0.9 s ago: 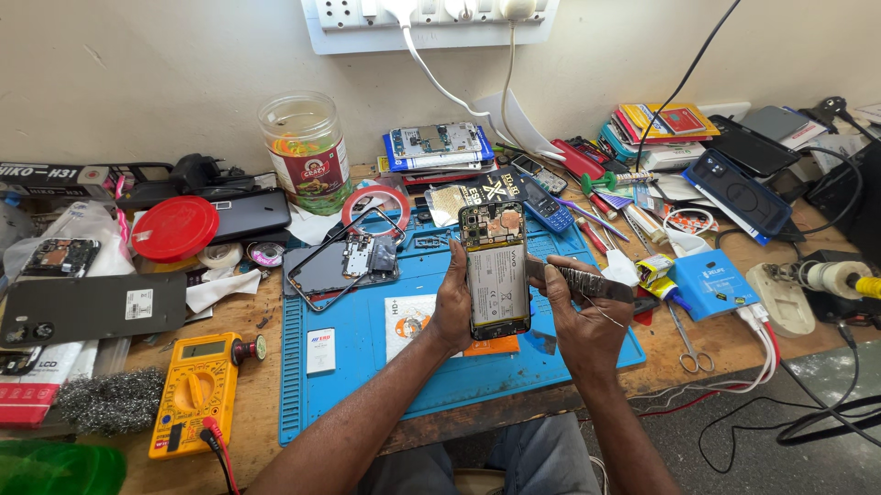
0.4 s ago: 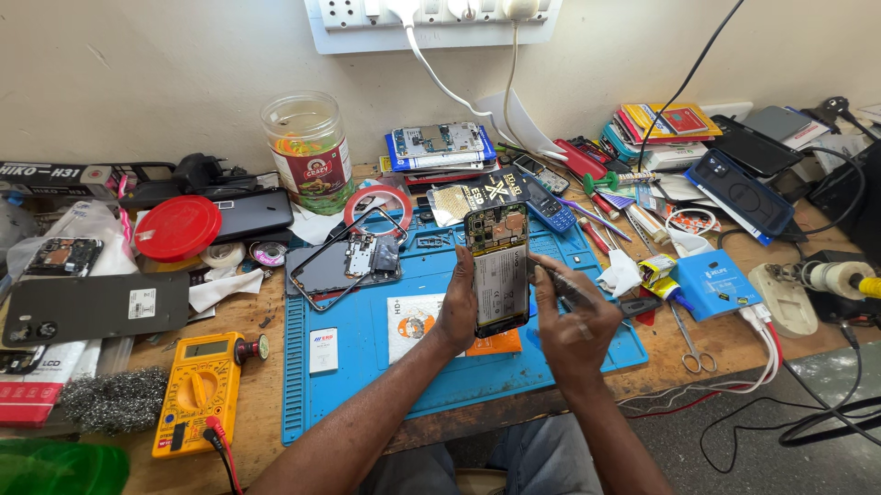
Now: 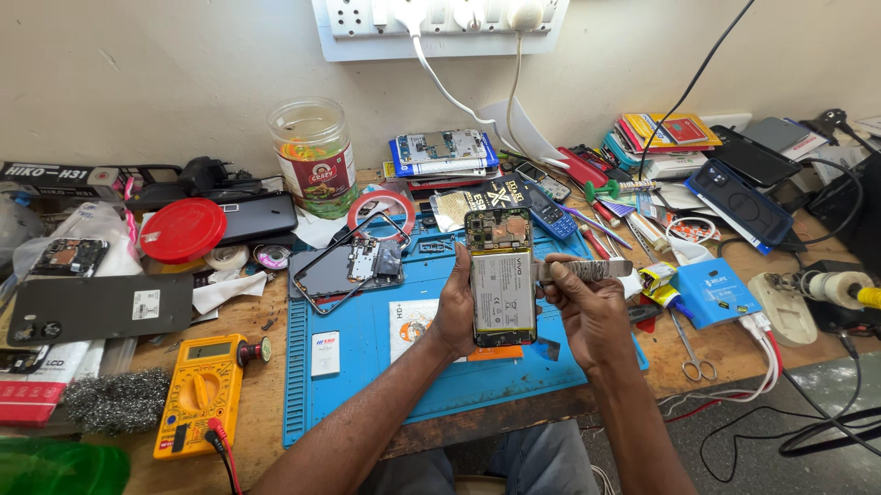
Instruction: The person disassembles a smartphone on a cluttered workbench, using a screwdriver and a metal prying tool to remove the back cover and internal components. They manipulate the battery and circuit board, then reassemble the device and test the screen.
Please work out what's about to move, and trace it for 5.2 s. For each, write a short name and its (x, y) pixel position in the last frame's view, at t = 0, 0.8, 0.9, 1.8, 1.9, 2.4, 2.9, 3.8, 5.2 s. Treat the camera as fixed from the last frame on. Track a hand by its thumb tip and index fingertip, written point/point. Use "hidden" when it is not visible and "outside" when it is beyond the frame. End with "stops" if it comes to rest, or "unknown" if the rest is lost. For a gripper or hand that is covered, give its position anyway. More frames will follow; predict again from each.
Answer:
opened smartphone body: (501, 276) (494, 268) (485, 267) (490, 255) (492, 255) (469, 259) (483, 260) (488, 266) (497, 275)
silver phone battery: (502, 290) (481, 299) (479, 298) (508, 294) (506, 295) (598, 242) (603, 255) stops
flat metal prying tool: (589, 271) (504, 317) (491, 325) (560, 309) (548, 318) (626, 277) (631, 249) (634, 264) (634, 264)
left hand: (457, 247)/(530, 259) (456, 256)/(514, 268) (448, 259)/(504, 258) (458, 253)/(524, 263) (460, 253)/(520, 260) (420, 236)/(496, 238) (435, 234)/(507, 234) (453, 240)/(505, 246) (467, 247)/(515, 252)
right hand: (558, 271)/(553, 263) (488, 311)/(495, 283) (474, 324)/(486, 290) (511, 300)/(528, 273) (501, 305)/(515, 289) (591, 243)/(613, 245) (612, 234)/(630, 219) (490, 255)/(492, 237) (496, 252)/(496, 227)

